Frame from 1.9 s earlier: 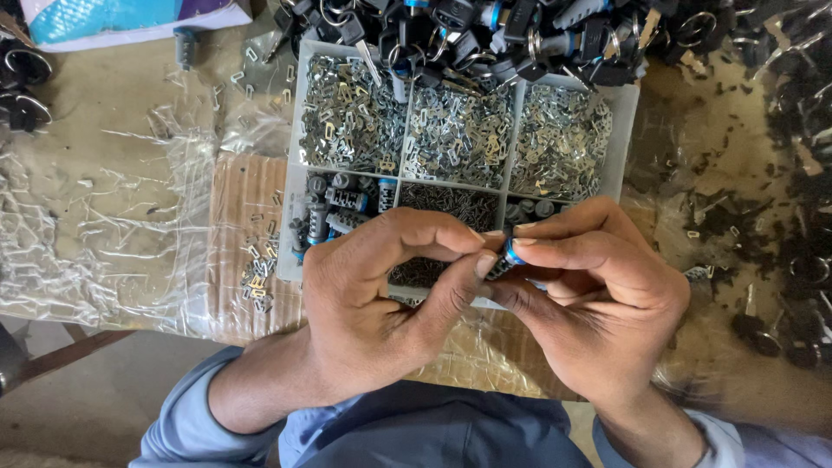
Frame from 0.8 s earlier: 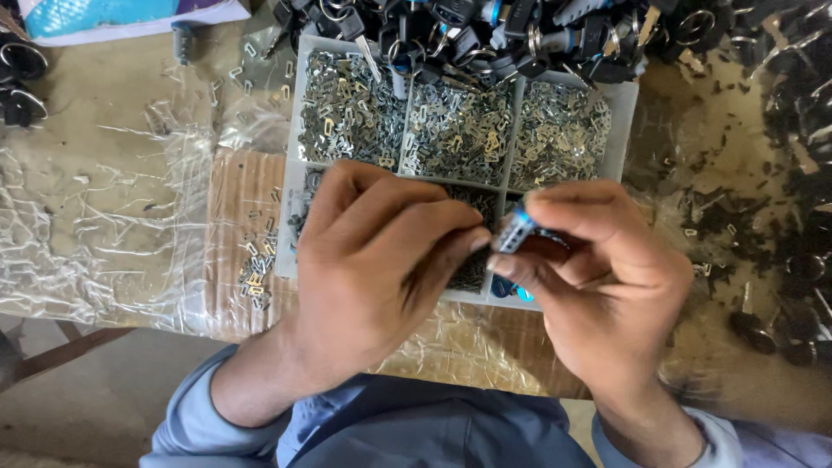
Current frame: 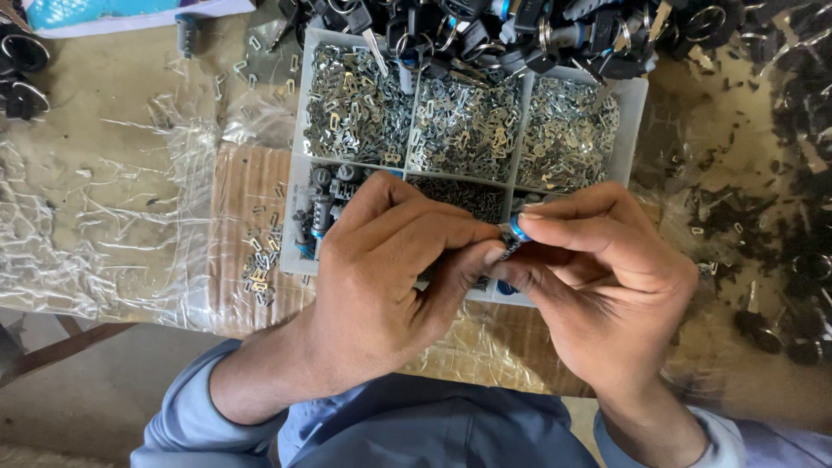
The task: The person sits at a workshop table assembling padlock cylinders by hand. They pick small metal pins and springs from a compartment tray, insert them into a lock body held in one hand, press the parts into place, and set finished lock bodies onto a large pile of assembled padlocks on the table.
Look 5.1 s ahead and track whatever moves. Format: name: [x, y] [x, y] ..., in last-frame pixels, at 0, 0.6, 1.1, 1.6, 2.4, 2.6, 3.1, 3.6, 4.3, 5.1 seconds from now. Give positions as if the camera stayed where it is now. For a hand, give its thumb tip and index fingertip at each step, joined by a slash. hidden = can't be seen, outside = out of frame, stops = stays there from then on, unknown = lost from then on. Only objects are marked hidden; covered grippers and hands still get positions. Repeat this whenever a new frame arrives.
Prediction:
grey lock cylinder with blue cap: [512, 238] [519, 230] [503, 249] [519, 238] [501, 253] [526, 217] [521, 413] [553, 405] [590, 399] [586, 371]
left hand: [491, 248]/[484, 235] [481, 251]/[478, 232] [493, 274]/[472, 252] [475, 252]/[470, 228] [469, 275]/[459, 238] [437, 209]/[422, 186] [754, 26]/[753, 33] outside [696, 206]/[674, 207] [432, 416]/[448, 400]
right hand: [508, 255]/[531, 228] [510, 252]/[540, 206] [499, 251]/[511, 224] [512, 253]/[537, 215] [498, 264]/[513, 237] [513, 250]/[549, 192] [510, 434]/[536, 403] [535, 423]/[569, 399] [574, 418]/[614, 394] [583, 392]/[619, 359]

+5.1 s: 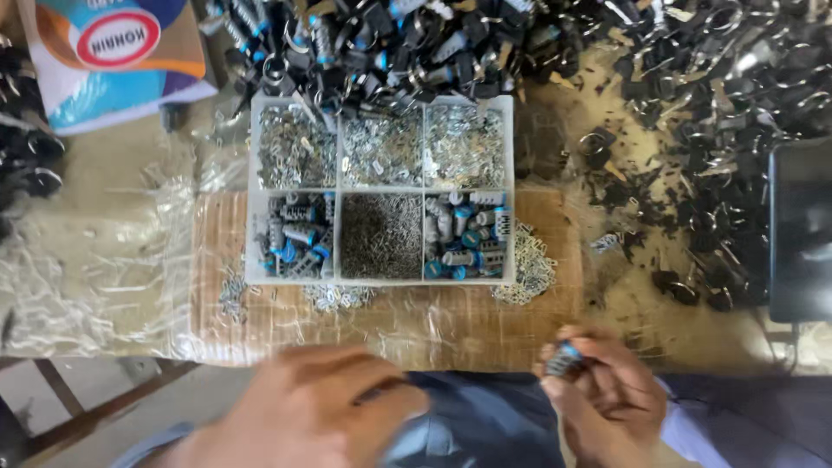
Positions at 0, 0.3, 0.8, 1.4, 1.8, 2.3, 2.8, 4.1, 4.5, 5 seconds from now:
grey lock cylinder with blue cap: [562, 360] [671, 361] [579, 380] [549, 438] [513, 434] [484, 398] [462, 393] [437, 393] [418, 446] [470, 407]
pair of black-headed keys on a ring: [377, 391] [571, 329] [544, 305] stops
left hand: [406, 409]/[417, 389] [513, 370]/[539, 337] [396, 386]/[413, 355] [491, 361]/[487, 298] [433, 414]/[443, 385] [376, 350]/[367, 338] [420, 420]/[430, 390] [405, 428]/[419, 388] [412, 446]/[405, 421] [406, 354]/[400, 306]
right hand: [563, 382]/[588, 341] [643, 382]/[689, 358] [571, 406]/[612, 358] [532, 466]/[559, 412] [498, 457]/[525, 407] [471, 429]/[490, 373] [460, 429]/[467, 380] [437, 429]/[441, 379] outside/[409, 420] [461, 427]/[469, 376]

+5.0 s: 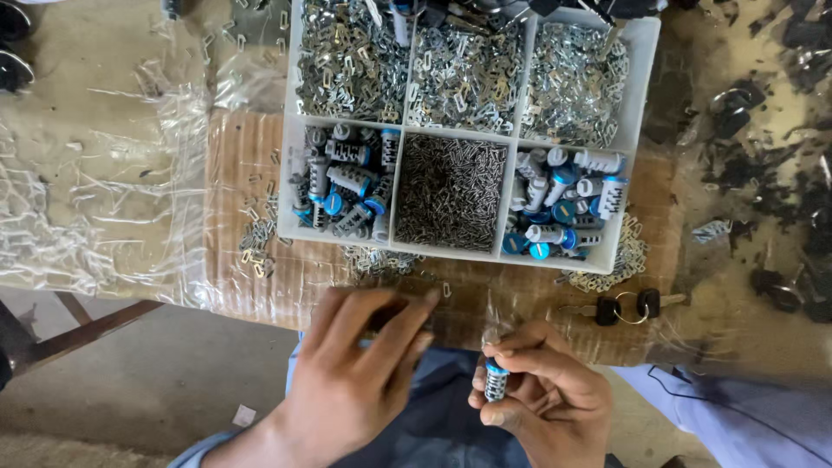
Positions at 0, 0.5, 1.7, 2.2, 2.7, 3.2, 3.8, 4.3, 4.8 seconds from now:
grey lock cylinder with blue cap: [495, 381] [493, 384] [468, 381] [451, 417] [475, 380] [469, 374] [464, 387] [463, 385] [494, 377]
left hand: [438, 325]/[442, 277] [412, 370]/[426, 346] [450, 395]/[452, 382] [444, 420]/[444, 387] [447, 380]/[452, 369] [459, 378]/[446, 375] [349, 326]/[345, 305] [371, 380]/[380, 358] [462, 387]/[466, 386]
right hand: [484, 399]/[498, 350] [483, 404]/[499, 356] [461, 410]/[473, 354] [448, 431]/[449, 382] [469, 403]/[478, 355] [466, 399]/[475, 348] [452, 414]/[462, 364] [458, 412]/[470, 356] [482, 404]/[504, 355]

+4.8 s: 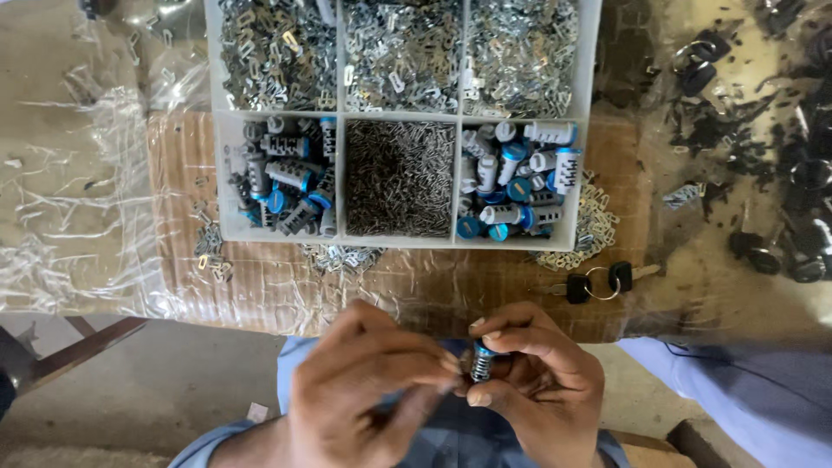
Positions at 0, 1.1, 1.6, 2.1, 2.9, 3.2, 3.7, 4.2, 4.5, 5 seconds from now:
grey lock cylinder with blue cap: [482, 361] [469, 379] [472, 355] [470, 361] [526, 343] [453, 355] [478, 348] hidden hidden hidden
pair of black-headed keys on a ring: [599, 283] [599, 283] [599, 283] [599, 283] [362, 330] [363, 366] [395, 363] hidden hidden hidden
grey lock cylinder with blue cap: [566, 169] [566, 169] [566, 169] [566, 169] [566, 169] [566, 169] [566, 169] [566, 169] [600, 177] [487, 167]
left hand: [446, 374]/[448, 374] [426, 340]/[401, 295] [433, 365]/[426, 362] [452, 401]/[474, 385] [412, 365]/[413, 341] [416, 372]/[390, 353] [463, 362]/[445, 347] [393, 206]/[374, 174] [422, 167]/[416, 155] [435, 189]/[435, 166]
right hand: [472, 388]/[491, 338] [459, 403]/[471, 355] [462, 386]/[479, 336] [468, 388]/[478, 342] [539, 309]/[527, 283] [465, 371]/[481, 350] [471, 359]/[489, 333] [544, 193]/[585, 143] [590, 185]/[603, 128] [508, 185]/[509, 145]

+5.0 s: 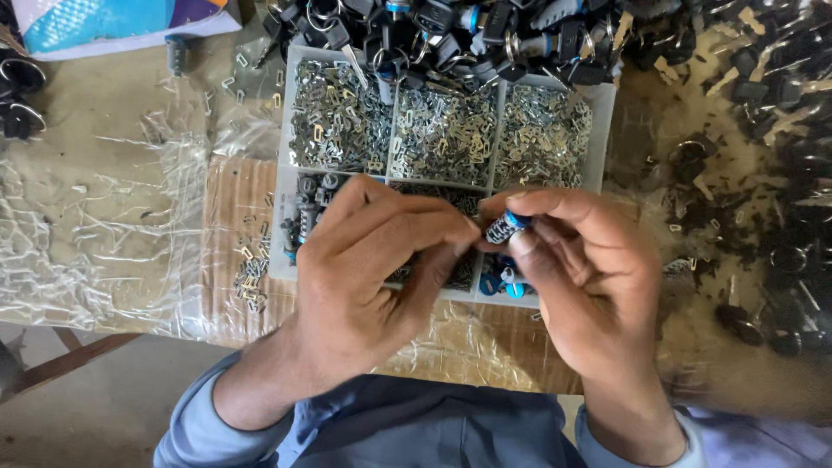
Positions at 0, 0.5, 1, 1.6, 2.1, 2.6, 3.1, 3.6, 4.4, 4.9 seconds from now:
grey lock cylinder with blue cap: [506, 227] [499, 250] [495, 251] [497, 254] [493, 241] [502, 237] [492, 251] [498, 244] [489, 250] [505, 236]
left hand: [455, 240]/[460, 223] [474, 252]/[460, 241] [473, 256]/[459, 249] [477, 258]/[452, 254] [480, 251]/[460, 231] [463, 244]/[467, 226] [474, 253]/[460, 236] [468, 254]/[454, 240] [476, 256]/[452, 234] [458, 249]/[466, 228]
right hand: [520, 242]/[524, 207] [498, 265]/[516, 224] [490, 273]/[513, 230] [488, 268]/[510, 239] [482, 255]/[504, 218] [498, 258]/[521, 212] [498, 262]/[513, 231] [504, 265]/[515, 222] [494, 257]/[504, 226] [503, 258]/[529, 212]

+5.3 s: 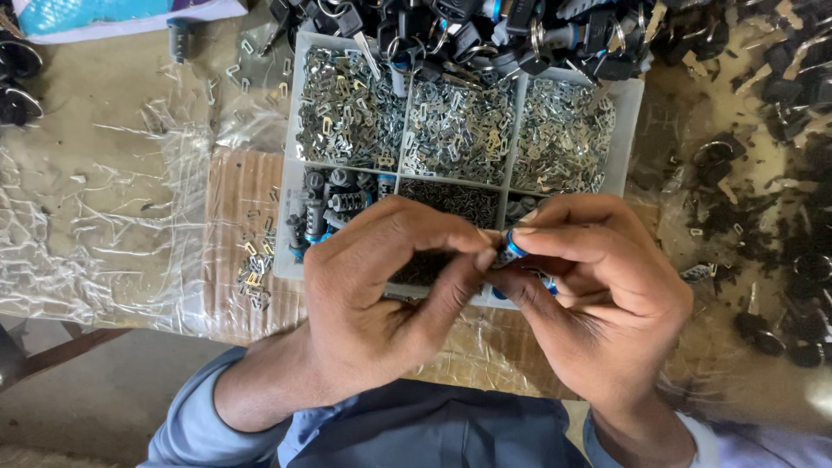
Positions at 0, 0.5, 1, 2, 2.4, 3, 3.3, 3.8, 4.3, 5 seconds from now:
left hand: [477, 257]/[470, 242] [495, 267]/[470, 253] [475, 243]/[474, 226] [472, 239]/[474, 219] [491, 243]/[465, 224] [493, 263]/[455, 256] [478, 233]/[455, 228] [465, 243]/[469, 222] [474, 244]/[471, 225] [480, 251]/[477, 236]
right hand: [502, 267]/[529, 236] [497, 269]/[524, 245] [505, 257]/[540, 216] [508, 256]/[538, 214] [507, 263]/[535, 227] [498, 269]/[521, 248] [505, 261]/[532, 221] [506, 259]/[531, 216] [505, 258]/[530, 215] [505, 264]/[529, 223]

